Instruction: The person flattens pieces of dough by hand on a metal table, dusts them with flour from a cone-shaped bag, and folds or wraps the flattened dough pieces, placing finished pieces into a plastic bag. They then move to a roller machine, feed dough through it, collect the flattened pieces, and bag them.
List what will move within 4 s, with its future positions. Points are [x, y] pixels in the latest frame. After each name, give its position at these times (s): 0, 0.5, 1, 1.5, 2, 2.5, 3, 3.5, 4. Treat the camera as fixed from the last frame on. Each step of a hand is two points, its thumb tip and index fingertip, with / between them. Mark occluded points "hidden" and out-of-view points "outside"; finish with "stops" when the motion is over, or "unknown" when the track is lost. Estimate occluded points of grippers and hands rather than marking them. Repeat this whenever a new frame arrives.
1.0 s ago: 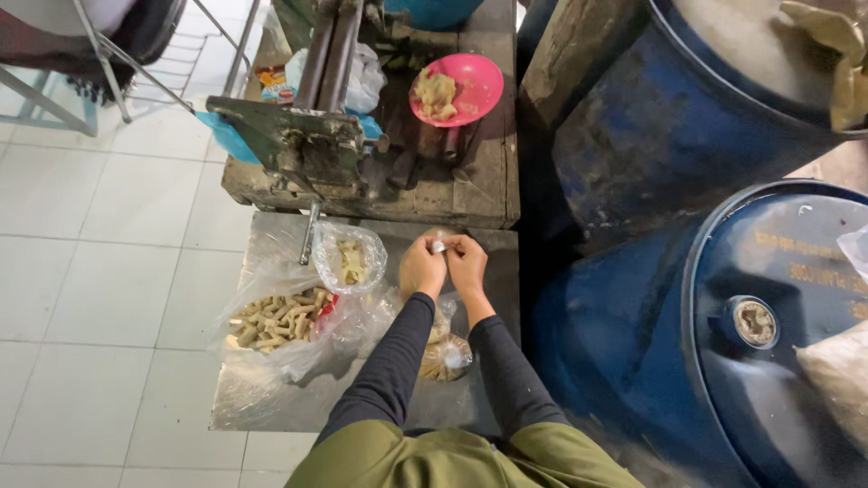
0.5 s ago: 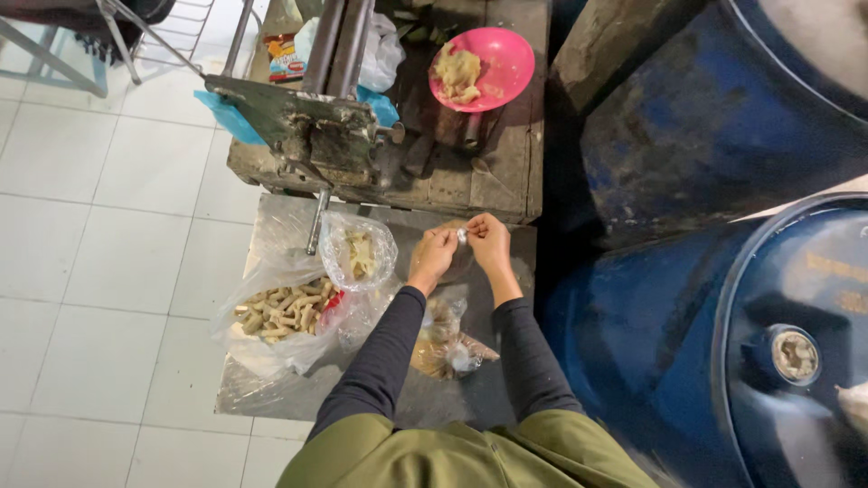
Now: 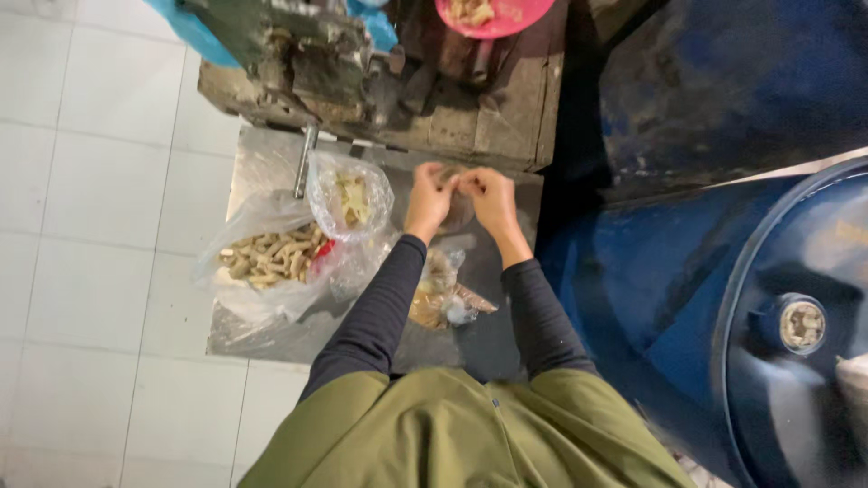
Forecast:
large knotted bag of brown powder: [453, 206] [438, 200] stops
small knotted bag of pale dough: [438, 270] [438, 270] [435, 271] [435, 267] [418, 261] stops
left hand: [456, 173]/[445, 170] [426, 262]/[427, 230] [433, 254]/[428, 243] [424, 247]/[421, 239] [391, 249]/[380, 233] [331, 260]/[322, 251] [225, 128]/[177, 101] [270, 184]/[255, 177] [321, 196]/[316, 185]
right hand: [462, 181]/[461, 176] [462, 205]/[465, 189] [451, 268]/[447, 251] [445, 261]/[443, 247] outside [358, 36]/[344, 7] [435, 92]/[440, 87] [430, 252]/[443, 240] [382, 222]/[386, 214]

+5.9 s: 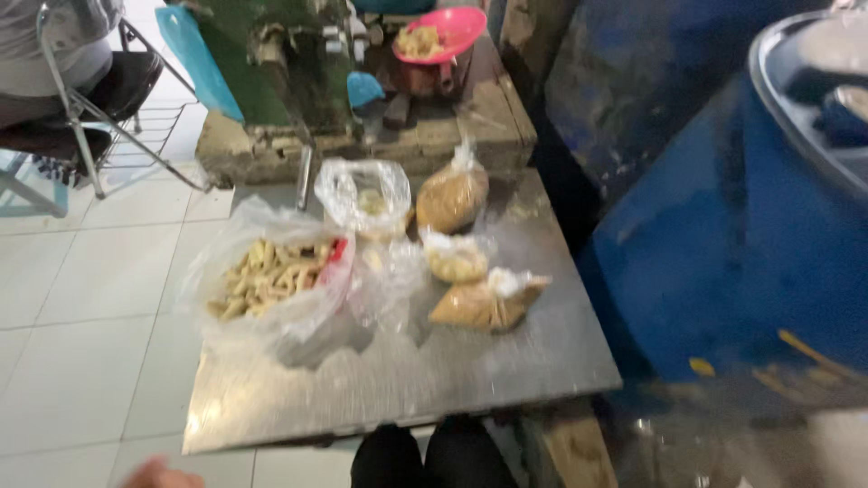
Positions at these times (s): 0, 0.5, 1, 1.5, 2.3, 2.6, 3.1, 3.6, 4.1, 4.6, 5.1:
left hand: [182, 416]/[167, 423] [392, 452]/[393, 466] [481, 439]/[470, 403] [475, 433]/[467, 384] [463, 448]/[465, 406] [467, 441]/[467, 401] [467, 452]/[460, 401] [422, 400]/[425, 387] [463, 432]/[443, 406] [439, 427]/[445, 401] [431, 427]/[438, 407]
right hand: [547, 479]/[552, 475] [539, 423]/[549, 422] [507, 409]/[488, 401] outside outside/[458, 402] outside/[441, 402] [436, 482]/[445, 391] [492, 457]/[458, 409] [466, 412]/[452, 391] [507, 416]/[448, 401] [496, 429]/[449, 411]

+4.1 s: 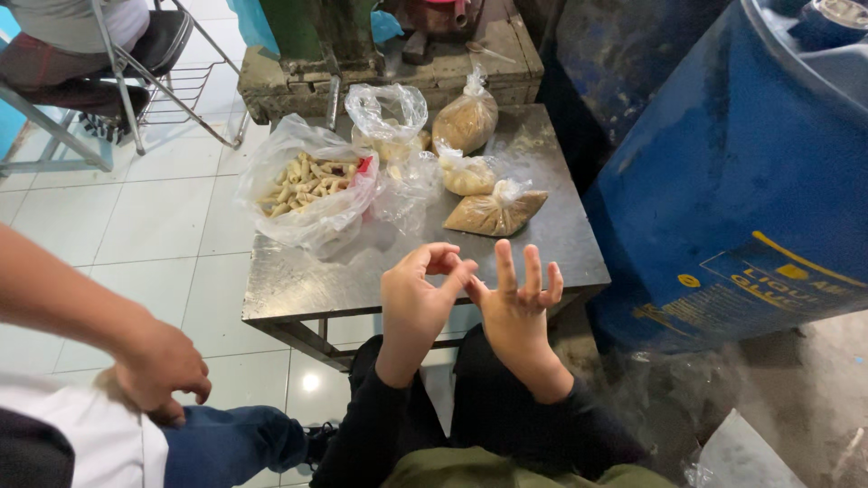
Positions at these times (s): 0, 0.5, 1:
left hand: [469, 259]/[454, 244] [451, 261]/[456, 247] [445, 264]/[450, 255]
right hand: [474, 271]/[462, 248] [506, 269]/[458, 251] [496, 272]/[459, 252]

